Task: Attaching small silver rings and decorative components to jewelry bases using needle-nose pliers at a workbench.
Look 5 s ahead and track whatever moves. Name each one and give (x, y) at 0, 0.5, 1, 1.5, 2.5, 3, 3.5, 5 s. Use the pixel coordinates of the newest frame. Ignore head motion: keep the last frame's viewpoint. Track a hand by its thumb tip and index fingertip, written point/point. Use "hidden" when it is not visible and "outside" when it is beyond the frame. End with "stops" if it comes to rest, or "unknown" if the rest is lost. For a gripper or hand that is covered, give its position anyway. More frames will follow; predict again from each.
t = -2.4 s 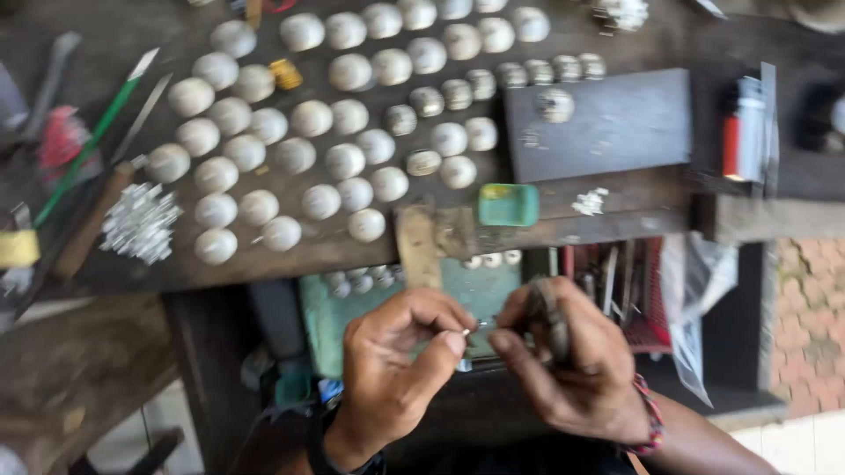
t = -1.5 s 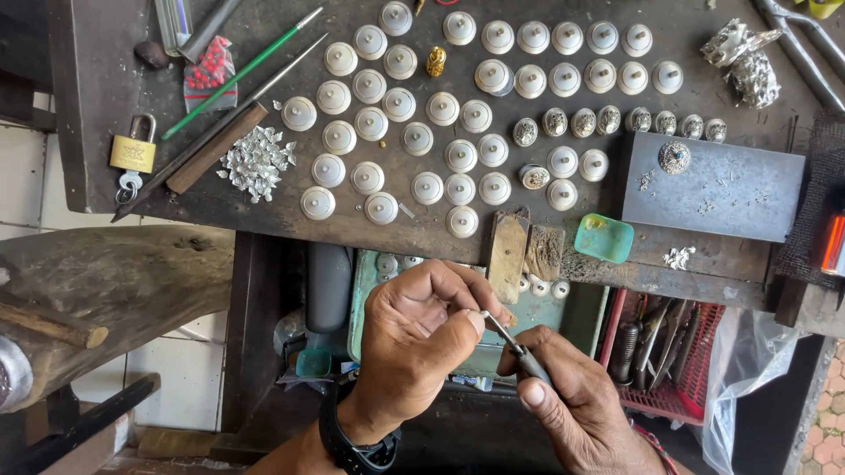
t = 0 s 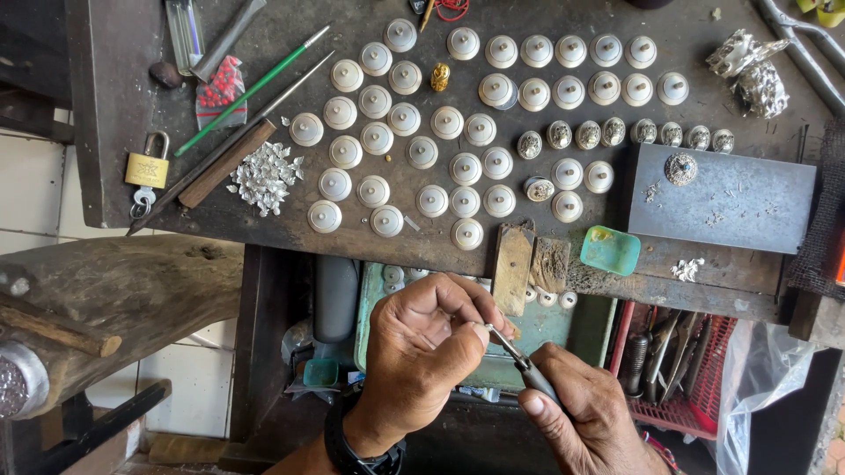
grey-handled needle-nose pliers: (531, 373) (529, 371) (604, 373) (596, 372) (630, 370) (571, 370) (541, 372) (633, 410)
tiny silver leaf component: (487, 327) (488, 324) (530, 368) (539, 372) (567, 369) (509, 323) (506, 325) (575, 384)
left hand: (487, 325)/(477, 336) (488, 324)/(478, 335) (520, 377)/(517, 382) (521, 380)/(528, 385) (555, 362)/(552, 371) (501, 321)/(499, 329) (498, 320)/(496, 327) (573, 376)/(567, 383)
right hand: (526, 397)/(532, 405) (525, 392)/(542, 406) (561, 379)/(569, 372) (560, 376)/(582, 390) (589, 378)/(635, 412) (579, 397)/(551, 401) (547, 395)/(516, 395) (584, 396)/(631, 412)

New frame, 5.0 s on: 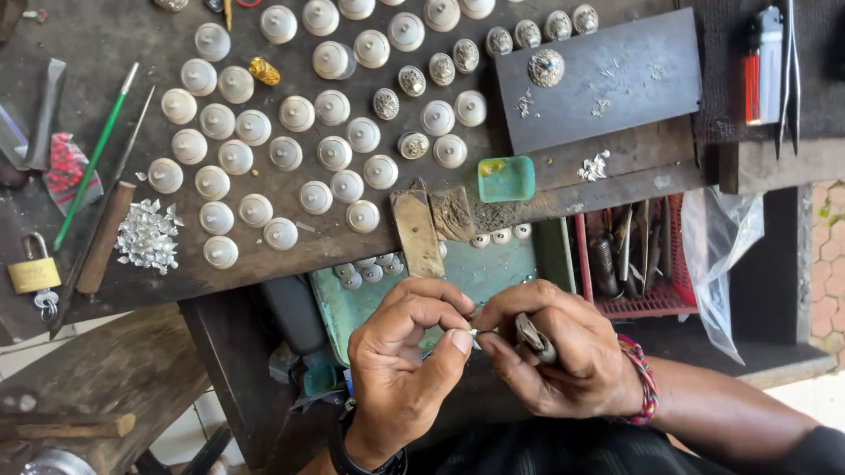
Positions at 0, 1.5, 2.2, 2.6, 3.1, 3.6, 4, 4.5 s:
grey-handled needle-nose pliers: (535, 339) (454, 338) (450, 338) (456, 338) (527, 339) (549, 347) (545, 344) (537, 339)
tiny silver leaf component: (473, 334) (384, 315) (382, 317) (380, 319) (423, 337) (477, 340) (478, 336) (457, 336)
left hand: (463, 329)/(465, 335) (379, 319)/(381, 327) (378, 321)/(377, 326) (376, 321)/(375, 331) (420, 338)/(421, 351) (472, 340)/(470, 348) (471, 337)/(474, 345) (451, 334)/(456, 339)
right hand: (488, 341)/(533, 341) (455, 368)/(448, 370) (452, 369)/(455, 376) (455, 365)/(474, 367) (476, 356)/(528, 361) (492, 347)/(543, 338) (493, 341)/(554, 350) (483, 343)/(542, 362)

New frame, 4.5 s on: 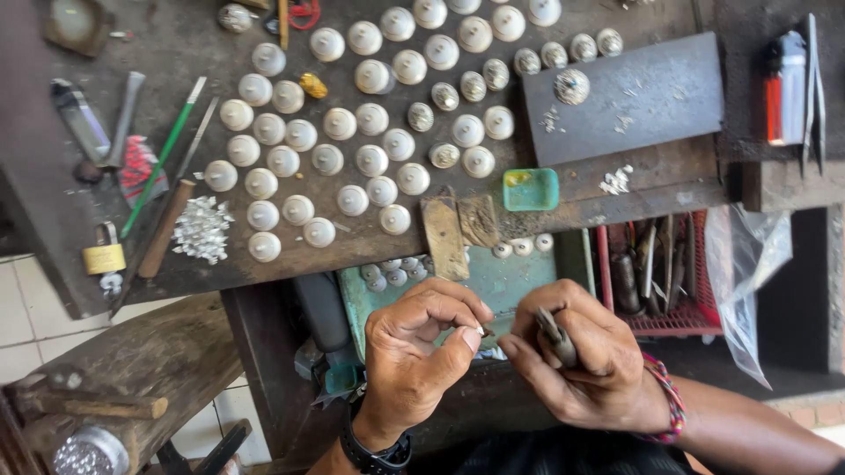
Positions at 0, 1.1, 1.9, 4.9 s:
grey-handled needle-nose pliers: (557, 338) (480, 341) (564, 357) hidden
tiny silver leaf component: (481, 331) (417, 315) hidden hidden
left hand: (476, 329)/(480, 334) (411, 318)/(413, 323) (501, 339)/(516, 339) (153, 269)/(142, 265)
right hand: (506, 340)/(562, 359) (480, 365)/(502, 372) (580, 375)/(575, 359) (632, 193)/(643, 183)

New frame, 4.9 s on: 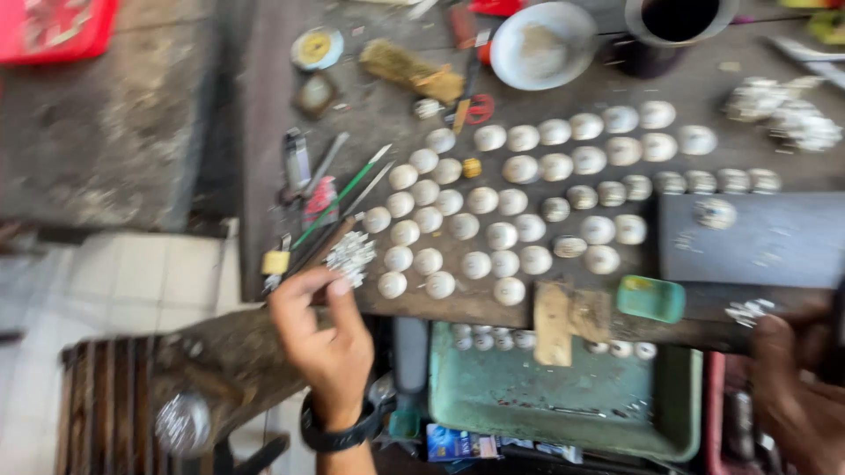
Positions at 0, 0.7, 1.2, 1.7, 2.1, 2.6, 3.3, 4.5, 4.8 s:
grey-handled needle-nose pliers: hidden hidden hidden (736, 460) (704, 445) (590, 434) (587, 434) (679, 449) (678, 432)
tiny silver leaf component: hidden hidden hidden hidden (604, 432) (536, 386) (535, 387) (580, 423) (609, 439)
left hand: (336, 286)/(329, 281) (564, 422)/(554, 397) unknown
right hand: (772, 331)/(787, 324) outside/(659, 442) unknown

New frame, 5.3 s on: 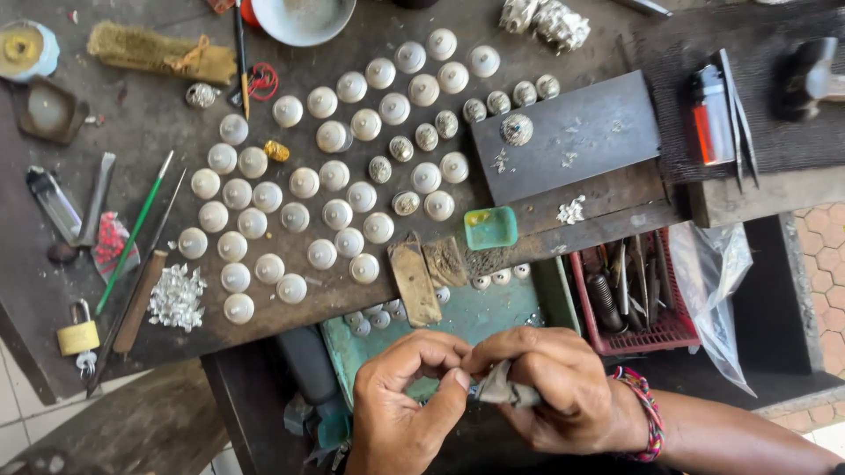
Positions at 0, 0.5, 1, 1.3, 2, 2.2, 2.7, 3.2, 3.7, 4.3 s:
grey-handled needle-nose pliers: (508, 389) (511, 391) (447, 372) (444, 373) (456, 377) (479, 370) (523, 373) (513, 367) (451, 376) (440, 381)
tiny silver leaf component: (429, 367) (401, 362) (372, 356) (371, 357) (377, 359) (395, 362) (478, 368) (474, 365) (391, 358) (375, 359)
left hand: (463, 370)/(465, 377) (460, 360)/(461, 368) (364, 358)/(367, 364) (364, 356)/(366, 368) (369, 359)/(371, 365) (388, 360)/(390, 371) (472, 367)/(472, 368) (468, 363)/(466, 365) (382, 364)/(387, 366) (368, 363)/(370, 369)
right hand: (492, 391)/(511, 387) (492, 386)/(514, 388) (444, 399)/(450, 406) (442, 399)/(443, 404) (453, 401)/(479, 401) (465, 396)/(481, 388) (494, 375)/(526, 380) (488, 371)/(517, 374) (453, 406)/(458, 411) (441, 409)/(445, 412)

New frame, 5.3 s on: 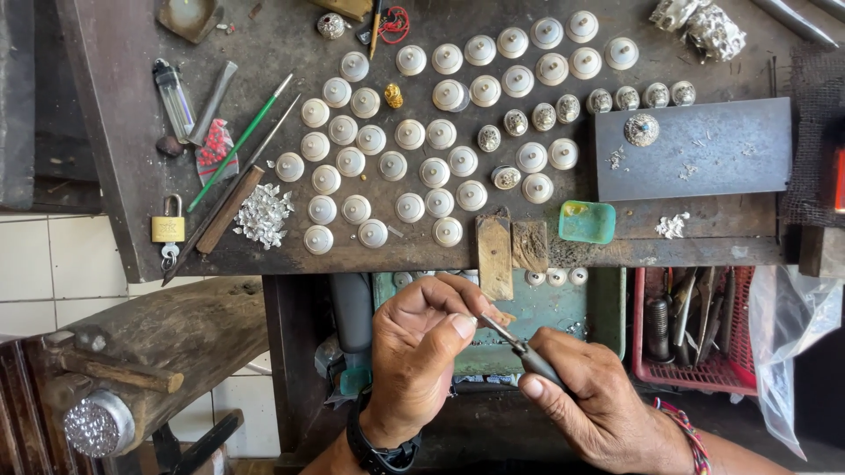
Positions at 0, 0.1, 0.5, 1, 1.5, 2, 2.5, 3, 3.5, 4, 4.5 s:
grey-handled needle-nose pliers: (529, 356) (560, 358) (624, 381) (615, 365) (528, 358) (527, 357) (527, 356) (626, 378) (619, 371) (780, 220) (809, 210)
tiny silver leaf component: (475, 319) (489, 325) (553, 361) (541, 349) (480, 321) (480, 321) (480, 319) (552, 362) (556, 358) hidden hidden
left hand: (468, 321)/(468, 328) (481, 321)/(485, 334) (541, 358)/(542, 367) (537, 348)/(535, 351) (474, 323)/(477, 328) (474, 323)/(477, 328) (475, 320)/(475, 327) (540, 359)/(542, 364) (543, 356)/(544, 363) (560, 361)/(557, 345) (495, 376)/(470, 384)
right hand: (529, 381)/(540, 390) (539, 380)/(550, 375) (573, 370)/(632, 380) (565, 366)/(610, 356) (533, 381)/(520, 390) (529, 381)/(537, 389) (530, 379)/(547, 388) (566, 370)/(628, 374) (573, 366)/(609, 377) (734, 236)/(747, 244) (757, 220)/(785, 256)

